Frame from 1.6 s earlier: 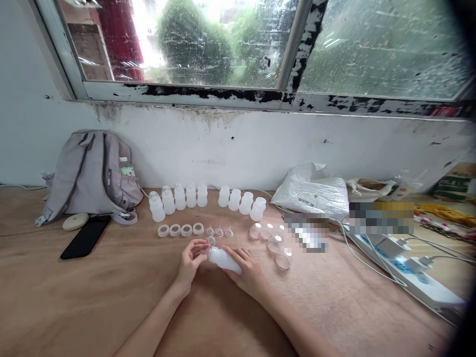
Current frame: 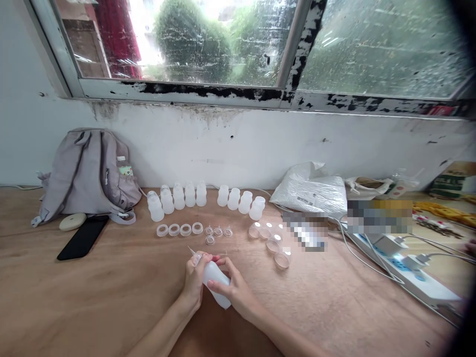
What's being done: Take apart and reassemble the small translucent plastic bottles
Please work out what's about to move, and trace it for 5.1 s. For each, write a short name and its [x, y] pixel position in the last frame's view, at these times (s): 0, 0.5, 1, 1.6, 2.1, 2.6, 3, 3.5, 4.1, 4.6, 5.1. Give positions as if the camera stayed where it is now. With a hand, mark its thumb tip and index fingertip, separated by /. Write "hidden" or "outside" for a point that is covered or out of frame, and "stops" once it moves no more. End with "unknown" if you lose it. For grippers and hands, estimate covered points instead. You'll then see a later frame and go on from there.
translucent baby bottle with teat: [215, 281] [213, 265] [208, 260] [211, 265] [215, 269] [215, 271] [216, 269] [217, 267] [219, 256] [215, 196] [211, 194]
clear dome cap: [281, 259] [281, 259] [282, 257] [244, 244] [236, 257] [234, 258] [233, 259] [233, 261] [236, 248] [221, 186] [213, 184]
left hand: [211, 254]/[211, 259] [212, 251]/[216, 250] [204, 246]/[209, 246] [214, 259]/[215, 253] [221, 270]/[220, 257] [222, 273]/[220, 259] [222, 274]/[220, 260] [222, 273]/[219, 258] [217, 266]/[209, 242] [203, 253]/[208, 249] [201, 251]/[207, 247]
right hand: [211, 283]/[215, 269] [229, 254]/[223, 261] [279, 248]/[283, 248] [252, 240]/[250, 236] [242, 250]/[240, 248] [241, 254]/[242, 256] [239, 256]/[241, 261] [240, 255]/[240, 256] [242, 246]/[241, 238] [215, 190]/[215, 184] [211, 184]/[212, 179]

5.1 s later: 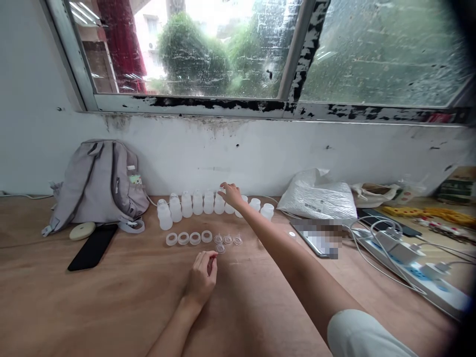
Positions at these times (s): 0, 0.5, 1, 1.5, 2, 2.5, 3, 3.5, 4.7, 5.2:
white screw ring: [172, 239] [172, 239] [172, 239] [171, 240] [218, 254] [221, 260] [226, 256] [230, 251] stops
clear silicone teat: [220, 248] [220, 248] [220, 251] [220, 264] [225, 264] [221, 259] [224, 256] [230, 251] stops
left hand: [214, 260]/[219, 256] [211, 262]/[217, 258] [202, 261]/[205, 253] [180, 249]/[174, 241] [220, 261]/[216, 247] [224, 267]/[223, 250] [223, 251]/[222, 255] [228, 247]/[229, 246] [229, 255]/[230, 250] [228, 257]/[230, 252]
right hand: [219, 192]/[220, 187] [233, 227]/[230, 221] [224, 265]/[217, 252] [230, 272]/[221, 265] [237, 259]/[228, 252] [238, 257]/[231, 248] [236, 258]/[228, 250] [232, 249]/[231, 247] [233, 255]/[231, 251] [233, 256]/[230, 251]

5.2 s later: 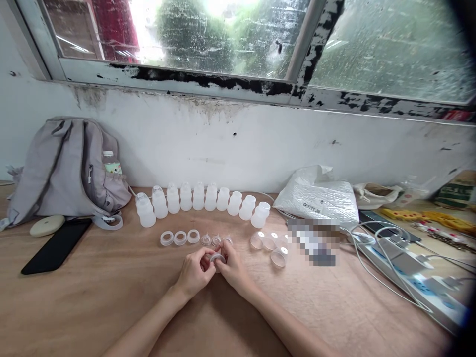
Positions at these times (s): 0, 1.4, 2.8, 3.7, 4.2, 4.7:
translucent baby bottle body: [222, 199] [222, 199] [228, 261] stops
white screw ring: [216, 259] [206, 245] [208, 246] [214, 255] stops
clear silicone teat: [216, 258] [201, 244] [203, 243] [208, 251] stops
left hand: [213, 263]/[216, 256] [201, 243]/[204, 242] [203, 243]/[205, 244] [210, 250]/[208, 255] [209, 256]/[211, 247] [208, 255]/[210, 240]
right hand: [220, 261]/[217, 255] [222, 226]/[221, 211] [226, 272]/[229, 250] stops

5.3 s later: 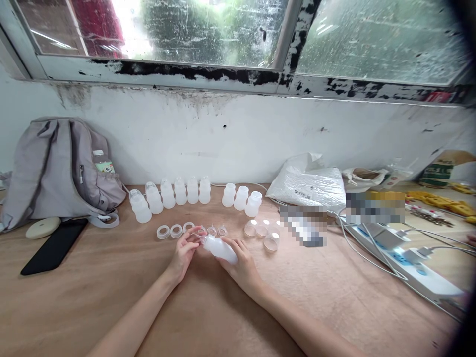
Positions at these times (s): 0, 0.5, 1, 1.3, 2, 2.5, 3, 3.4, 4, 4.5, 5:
translucent baby bottle body: [223, 251] [222, 252] [222, 252] [222, 253] [222, 253] [222, 255] [224, 262] [220, 259] [201, 253] [207, 261] [210, 264]
clear dome cap: [251, 228] [251, 228] [251, 228] [251, 228] [251, 228] [251, 228] [251, 228] [251, 228] [248, 232] [241, 232] [230, 240]
white screw ring: [208, 242] [208, 244] [208, 244] [208, 244] [208, 244] [207, 245] [208, 247] [209, 240] [206, 231] [218, 243] [223, 247]
clear silicone teat: [202, 239] [202, 240] [202, 240] [202, 240] [202, 240] [201, 241] [202, 242] [204, 231] [209, 222] [223, 236] [228, 241]
left hand: [201, 240]/[201, 228] [204, 240]/[202, 232] [204, 240]/[203, 233] [204, 242]/[202, 233] [203, 241]/[201, 235] [210, 248]/[211, 239] [210, 251]/[212, 241] [214, 253]/[216, 239] [204, 241]/[205, 232] [212, 248]/[215, 244] [217, 253]/[223, 247]
right hand: [222, 257]/[220, 239] [223, 258]/[219, 240] [220, 260]/[219, 241] [220, 260]/[219, 241] [220, 260]/[219, 241] [218, 263]/[218, 243] [218, 262]/[215, 249] [225, 250]/[217, 244] [251, 231]/[252, 218] [251, 229]/[247, 221] [241, 237]/[236, 228]

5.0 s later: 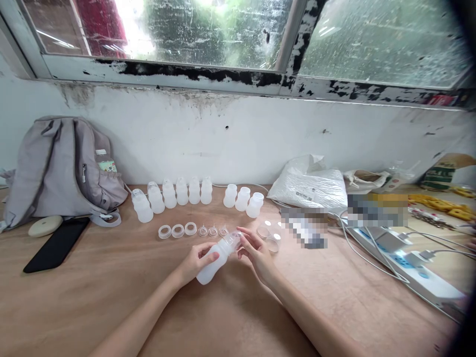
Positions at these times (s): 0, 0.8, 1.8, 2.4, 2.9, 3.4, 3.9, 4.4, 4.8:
translucent baby bottle body: [212, 264] [212, 267] [219, 201] [218, 194] stops
clear dome cap: [232, 241] [229, 247] [229, 187] [220, 183] stops
white screw ring: [225, 248] [224, 252] [226, 191] [219, 187] stops
clear silicone teat: [230, 242] [229, 246] [229, 187] [223, 183] [219, 181] stops
white screw ring: [190, 229] [190, 229] [190, 229] [190, 229] [190, 229] [190, 229] [190, 229] [201, 247] [205, 251]
left hand: [219, 254]/[225, 248] [220, 259]/[221, 244] [196, 235]/[200, 229] [202, 241]/[207, 240] [203, 244]/[207, 240] [188, 238]/[194, 230] [192, 243]/[194, 228] [204, 253]/[205, 252] [207, 258]/[208, 254]
right hand: [243, 237]/[238, 229] [237, 242]/[231, 235] [227, 183]/[227, 180] [222, 182]/[221, 178] [221, 186]/[219, 177] [225, 197]/[222, 186] [227, 238]/[225, 233] [230, 237]/[228, 235] [232, 236]/[228, 235]

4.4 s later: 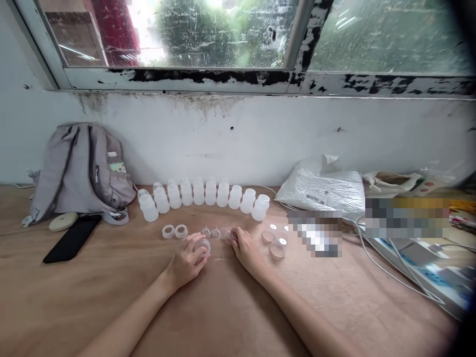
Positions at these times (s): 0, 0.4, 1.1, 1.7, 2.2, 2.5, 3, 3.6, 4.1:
white screw ring: [203, 248] [206, 252] [203, 252] [208, 257] [209, 260] [208, 257] [208, 261] [216, 256] [218, 252]
clear silicone teat: [229, 235] [229, 237] [214, 256] [210, 258] [210, 259] [209, 256] [208, 258] [215, 257] [218, 253]
left hand: [204, 255]/[206, 254] [207, 260]/[208, 255] [205, 261]/[206, 248] [212, 267]/[213, 253] [214, 269]/[214, 254] [213, 267]/[214, 251] [206, 251]/[208, 254] [208, 248]/[213, 246] [215, 260]/[219, 252]
right hand: [233, 239]/[231, 237] [235, 239]/[230, 237] [216, 259]/[211, 259] [219, 258]/[212, 252] [220, 256]/[213, 254] [220, 256]/[213, 254] [220, 259]/[210, 251] [218, 255]/[221, 255] [221, 253]/[221, 249]

